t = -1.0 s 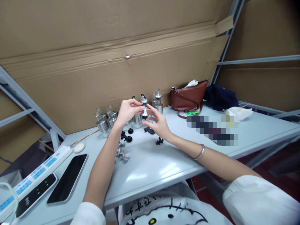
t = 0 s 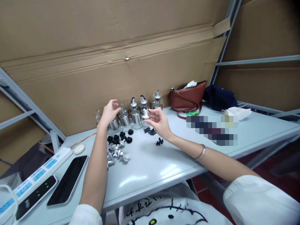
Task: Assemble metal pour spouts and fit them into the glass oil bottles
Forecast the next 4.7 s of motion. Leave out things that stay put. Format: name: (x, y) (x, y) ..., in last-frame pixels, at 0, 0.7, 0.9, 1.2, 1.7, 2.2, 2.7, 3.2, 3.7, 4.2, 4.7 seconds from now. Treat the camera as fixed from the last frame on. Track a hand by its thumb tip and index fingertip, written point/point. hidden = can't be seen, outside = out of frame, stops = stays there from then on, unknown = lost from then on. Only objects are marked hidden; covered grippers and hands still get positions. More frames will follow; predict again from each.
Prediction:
metal pour spout with black cap: (145, 114) (150, 109) (147, 113) (146, 117) (141, 118) (140, 124) (139, 123) (139, 127) (139, 127) (131, 110) (115, 100)
glass oil bottle with steel sleeve: (124, 116) (133, 122) (139, 144) (143, 147) (142, 147) (142, 147) (141, 149) (140, 149) (140, 148) (134, 133) (121, 117)
left hand: (120, 108)/(118, 102) (133, 109)/(129, 99) (140, 130)/(137, 118) (141, 135)/(140, 122) (137, 136)/(145, 115) (135, 141)/(138, 137) (139, 128)/(137, 135) (137, 134)/(138, 134) (139, 128)/(136, 126) (130, 106)/(128, 109) (113, 97)/(113, 97)
right hand: (145, 121)/(150, 114) (150, 116)/(155, 107) (148, 120)/(153, 112) (145, 124)/(150, 114) (144, 126)/(144, 119) (142, 131)/(141, 128) (140, 137)/(137, 125) (141, 137)/(136, 133) (143, 140)/(148, 122) (154, 118)/(154, 109) (149, 117)/(149, 111)

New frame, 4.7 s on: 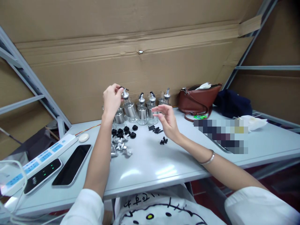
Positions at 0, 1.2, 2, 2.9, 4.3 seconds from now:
metal pour spout with black cap: (125, 93) (129, 100) stops
silver pour spout body: hidden (129, 152) (141, 128) (136, 124) (147, 128)
small black spout cap: hidden hidden hidden (161, 131) (151, 122)
left hand: (123, 89)/(123, 90) (128, 108)/(126, 98) (133, 124)/(136, 120) (137, 125)/(136, 124) (147, 126)/(147, 125)
right hand: (159, 115)/(159, 108) (139, 161)/(131, 156) (143, 130)/(143, 136) (162, 134)/(162, 134) (151, 125)/(154, 121)

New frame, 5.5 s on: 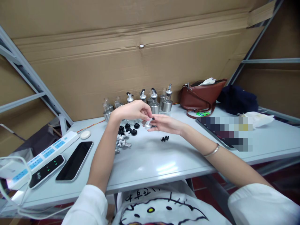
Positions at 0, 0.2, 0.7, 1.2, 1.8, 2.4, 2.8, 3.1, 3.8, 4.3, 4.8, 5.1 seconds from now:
silver pour spout body: (148, 124) (149, 124) (151, 116) (156, 117) (152, 118) (153, 110) (154, 111) (153, 111) (152, 113) (153, 114) (154, 112) (154, 112)
small black spout cap: (153, 118) (154, 118) (155, 112) (155, 111) (157, 111) (159, 111) (161, 113) stops
left hand: (150, 120)/(151, 120) (149, 121)/(151, 121) (148, 113)/(152, 111) (138, 121)/(134, 125) (142, 126)/(136, 128) (144, 110)/(142, 110) (146, 113)/(142, 108) (143, 115)/(143, 110) (144, 118)/(142, 111) (145, 119)/(143, 113) (147, 118)/(145, 112) (147, 116)/(145, 111)
right hand: (154, 118)/(147, 119) (154, 118)/(146, 122) (154, 110)/(149, 112) (153, 108)/(152, 115) (152, 114)/(151, 113) (158, 109)/(159, 108) (159, 113)/(158, 109) (159, 114)/(155, 109) (159, 117)/(155, 111) (162, 117)/(157, 111) stops

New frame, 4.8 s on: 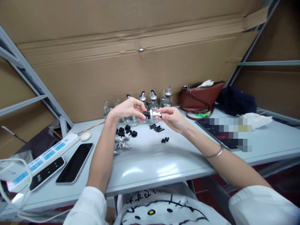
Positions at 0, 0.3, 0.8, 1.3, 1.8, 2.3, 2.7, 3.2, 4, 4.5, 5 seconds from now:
black ribbed rubber stopper: (147, 114) (146, 114) (147, 112) (146, 110) (151, 114) (153, 114) (152, 115) (151, 116) (154, 114) stops
left hand: (147, 119)/(145, 113) (147, 118)/(145, 113) (148, 117)/(146, 111) (147, 116)/(145, 111) (152, 118)/(150, 114) (152, 114)/(153, 113) (152, 117)/(150, 113) (150, 118)/(151, 112) (153, 118)/(151, 109) (152, 116)/(151, 111) (153, 110)/(148, 111)
right hand: (161, 116)/(158, 111) (160, 116)/(157, 111) (161, 114)/(157, 109) (158, 113)/(155, 109) (153, 114)/(151, 112) (153, 115)/(154, 111) (153, 116)/(152, 111) (152, 118)/(150, 113) (153, 118)/(155, 112) (154, 115)/(155, 110) (154, 115)/(156, 112)

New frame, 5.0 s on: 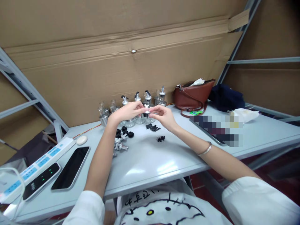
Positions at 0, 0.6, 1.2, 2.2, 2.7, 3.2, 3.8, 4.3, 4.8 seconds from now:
silver pour spout body: (146, 109) (145, 116) (141, 114) (144, 119) (145, 120) (145, 119) (145, 119) (143, 122) (144, 118)
black ribbed rubber stopper: (147, 114) (144, 121) (141, 119) (139, 121) (139, 121) (139, 120) (139, 120) (138, 123) (139, 119)
left hand: (147, 110)/(143, 112) (145, 113)/(142, 113) (141, 113)/(141, 110) (149, 117)/(147, 118) (148, 118)/(148, 119) (149, 116)/(148, 118) (150, 115)/(147, 117) (148, 120)/(145, 120) (149, 114)/(146, 115)
right hand: (148, 116)/(150, 112) (147, 121)/(148, 118) (157, 126)/(157, 126) (149, 117)/(152, 115) (149, 116)/(151, 115) (150, 116)/(149, 114) (149, 121)/(150, 114) (147, 124)/(150, 117) (148, 119)/(148, 111)

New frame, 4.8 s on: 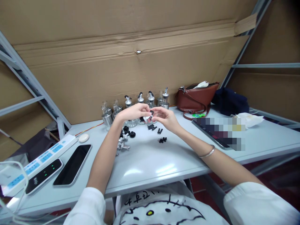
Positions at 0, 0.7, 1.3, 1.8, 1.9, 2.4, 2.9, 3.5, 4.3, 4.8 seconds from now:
silver pour spout body: (147, 118) (152, 115) (148, 114) (145, 116) (144, 116) (147, 114) (149, 115) (149, 112) (163, 108) (159, 111)
black ribbed rubber stopper: (142, 119) (147, 113) (143, 112) (140, 113) (140, 114) (143, 112) (144, 115) (144, 112) (161, 112) (157, 116)
black plastic spout lever: (152, 114) (159, 118) (152, 118) (148, 120) (146, 119) hidden hidden hidden hidden hidden
glass oil bottle with steel sleeve: (118, 110) (118, 110) (118, 110) (118, 110) (118, 110) (118, 110) (118, 110) (118, 110) (117, 113) (143, 135)
left hand: (152, 115)/(150, 115) (151, 126)/(152, 115) (152, 123)/(148, 115) (148, 124)/(145, 116) (147, 123)/(144, 116) (152, 122)/(146, 116) (154, 123)/(148, 120) (149, 119)/(146, 115) (115, 104)/(115, 99) (142, 122)/(144, 115)
right hand: (151, 120)/(151, 111) (150, 123)/(159, 116) (152, 123)/(156, 117) (156, 109)/(149, 114) (154, 109)/(149, 114) (149, 118)/(149, 117) (152, 116)/(152, 118) (152, 114)/(152, 113) (165, 102)/(165, 101) (159, 106)/(159, 103)

